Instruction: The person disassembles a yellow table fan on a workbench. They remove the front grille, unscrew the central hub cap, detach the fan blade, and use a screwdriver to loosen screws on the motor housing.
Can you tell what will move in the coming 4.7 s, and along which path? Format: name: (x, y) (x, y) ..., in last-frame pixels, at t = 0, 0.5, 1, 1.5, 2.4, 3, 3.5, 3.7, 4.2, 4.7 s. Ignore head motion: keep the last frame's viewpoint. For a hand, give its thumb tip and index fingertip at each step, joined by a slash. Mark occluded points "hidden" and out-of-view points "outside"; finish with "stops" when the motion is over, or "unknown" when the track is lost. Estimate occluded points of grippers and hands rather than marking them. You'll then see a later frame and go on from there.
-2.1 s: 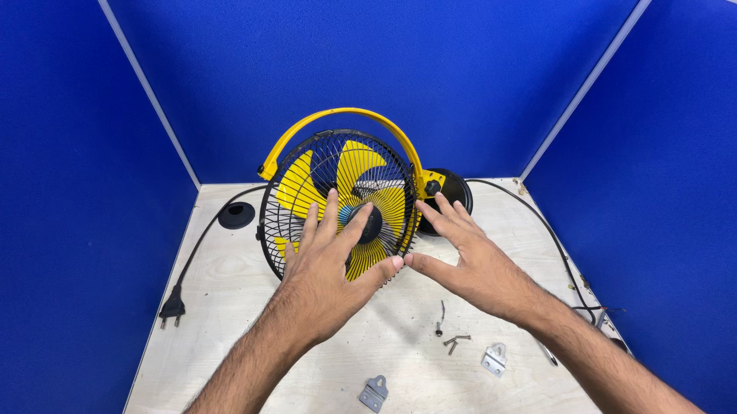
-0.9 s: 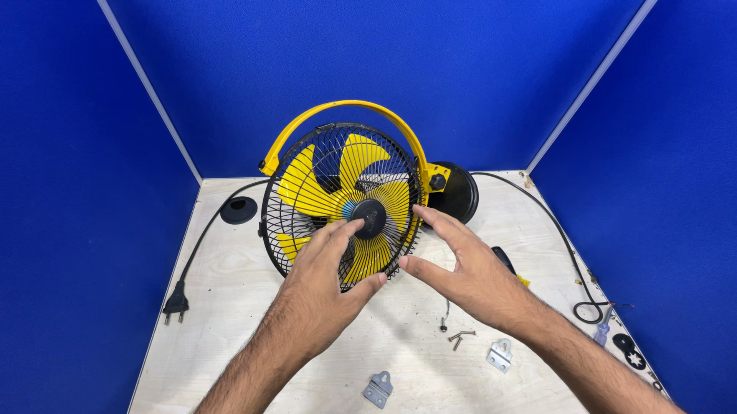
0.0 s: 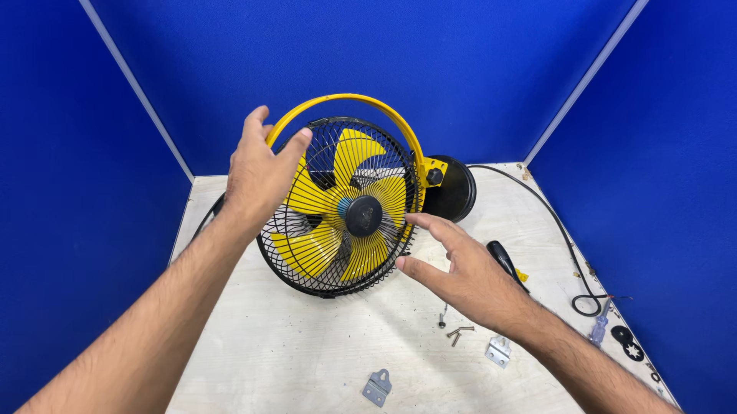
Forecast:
yellow table fan: (341, 195) (352, 200) (367, 212) (359, 224) (357, 232) (358, 232) (358, 228) stops
black wire front grille: (357, 213) (375, 216) (398, 225) (392, 235) (392, 245) (395, 242) stops
blue hub cap: (344, 207) (361, 211) (386, 223) (380, 233) stops
left hand: (305, 133)/(261, 112) (294, 132)/(288, 146) (330, 174)/(324, 193) (285, 184)/(303, 199) (295, 193)/(319, 212) (279, 190)/(311, 211) (278, 176)/(304, 201) stops
right hand: (401, 265)/(415, 222) (420, 277)/(431, 244) (433, 294)/(435, 267) (432, 306)/(438, 278) (315, 204)/(318, 143) (302, 188)/(320, 175) (305, 183)/(320, 177) (307, 175)/(321, 175) (304, 170)/(314, 171) (304, 166)/(318, 173)

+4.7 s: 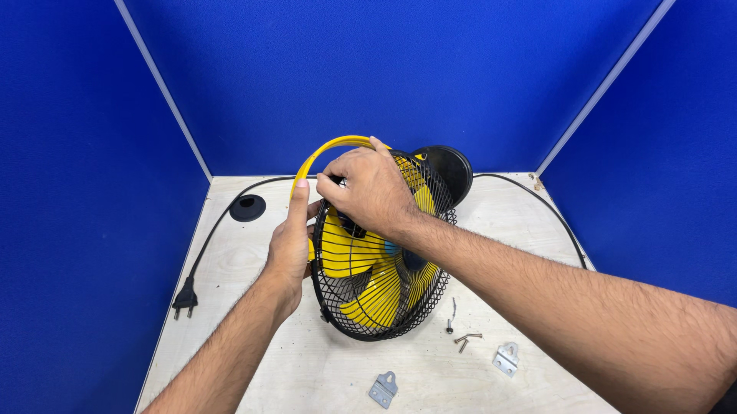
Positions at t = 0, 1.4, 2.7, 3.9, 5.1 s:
yellow table fan: (370, 236) (367, 234) (374, 232) (378, 232) (382, 220)
black wire front grille: (404, 251) (402, 249) (408, 246) (411, 246) (413, 232)
blue hub cap: (390, 247) (389, 246) (396, 239) (396, 241) (401, 228)
left hand: (298, 186)/(319, 209) (329, 200)/(339, 213) (364, 232)/(339, 202) (368, 233)/(357, 214) (381, 221)/(367, 212)
right hand: (321, 178)/(333, 184) (320, 163)/(328, 173) (333, 145)/(337, 158) (326, 345)/(329, 327) (351, 292)/(333, 325)

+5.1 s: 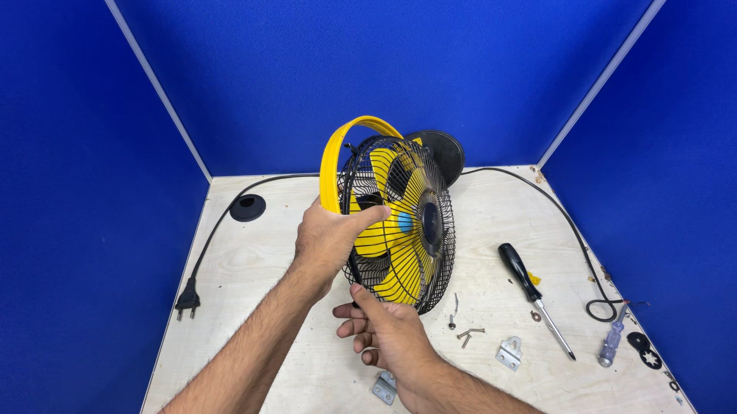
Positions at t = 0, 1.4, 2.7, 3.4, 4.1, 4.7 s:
yellow table fan: (385, 214) (383, 216) (374, 236) stops
black wire front grille: (417, 225) (416, 220) (410, 250) stops
blue hub cap: (404, 222) (402, 223) (394, 249) stops
left hand: (384, 215)/(369, 207) (381, 217)/(368, 208) (354, 264)/(333, 228) (354, 267)/(333, 232) (355, 265)/(324, 229) (350, 270)/(326, 229)
right hand: (356, 287)/(338, 321) (356, 320)/(364, 265) (448, 277)/(467, 219) (451, 281)/(457, 227) (449, 279)/(457, 229) (447, 267)/(448, 269)

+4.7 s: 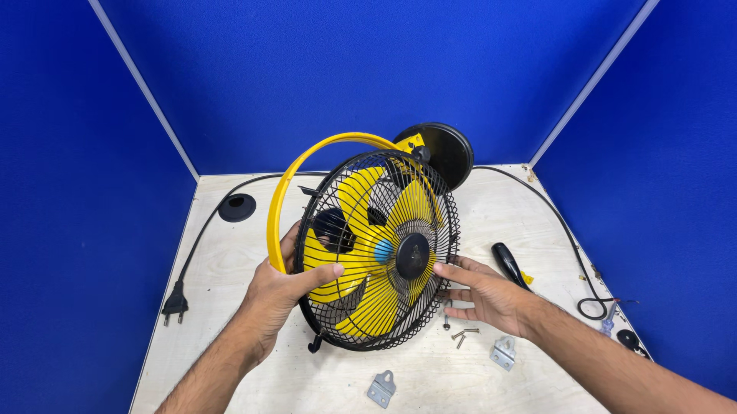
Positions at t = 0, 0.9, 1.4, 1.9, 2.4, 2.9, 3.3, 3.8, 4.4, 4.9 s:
yellow table fan: (364, 239) (373, 245) (372, 249) (356, 258) (353, 261) (348, 269) stops
black wire front grille: (403, 253) (442, 253) (522, 260) (600, 183) (563, 175) (507, 215) (503, 219) (501, 222) (505, 216) (508, 211)
blue hub cap: (383, 251) (387, 253) (385, 257) (370, 267) (364, 273) (360, 283) stops
black-handled screwdriver: (517, 278) (517, 278) (517, 278) (517, 278) (517, 278) (517, 278) (532, 299) (531, 311) (546, 334) (546, 334)
left hand: (340, 271)/(316, 228) (318, 236)/(311, 233) (323, 250)/(312, 238) (302, 256)/(294, 241) (296, 258)/(290, 246) (286, 265)/(280, 256) stops
right hand: (439, 266)/(440, 266) (587, 218)/(571, 270) (691, 214)/(683, 262) outside (596, 198)/(608, 185) (504, 261)/(506, 254) (522, 286)/(572, 250) (518, 310)/(543, 274) (501, 277)/(509, 278) (499, 262)/(501, 255)

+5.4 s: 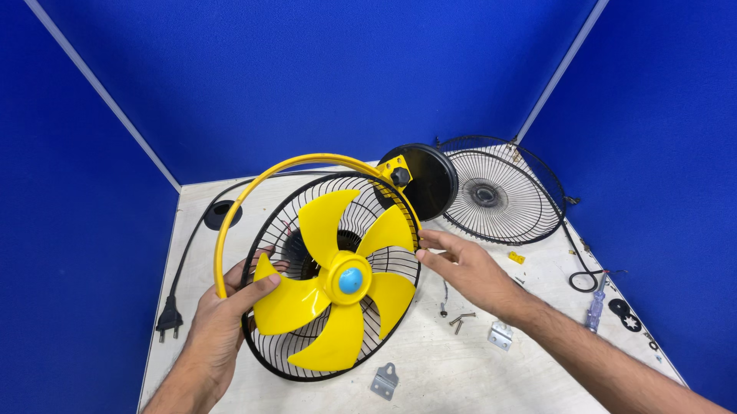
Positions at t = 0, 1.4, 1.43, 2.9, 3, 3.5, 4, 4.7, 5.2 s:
right hand: (421, 255)/(422, 233) (400, 266)/(401, 215) (397, 267)/(397, 219) (351, 292)/(356, 265) (351, 292)/(361, 266) (354, 294)/(362, 267) (360, 290)/(361, 265) (355, 291)/(355, 269) (359, 294)/(365, 266)

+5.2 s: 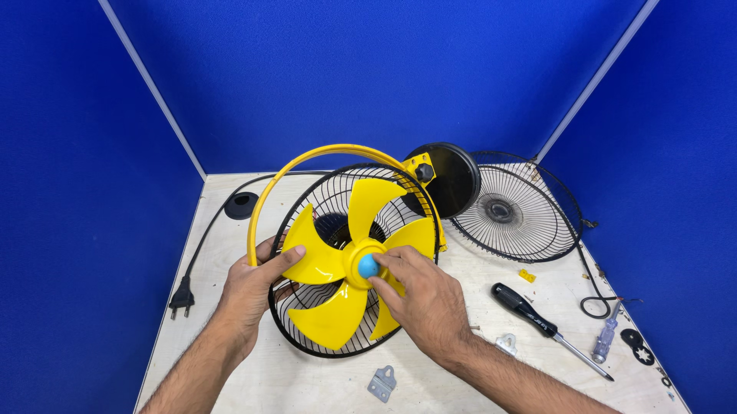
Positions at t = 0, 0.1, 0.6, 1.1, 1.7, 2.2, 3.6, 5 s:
right hand: (374, 287)/(382, 262) (377, 289)/(385, 264) (371, 304)/(363, 270) (380, 301)/(368, 255) (379, 323)/(371, 283) (389, 299)/(381, 256) (374, 304)/(362, 267) (370, 286)/(381, 257)

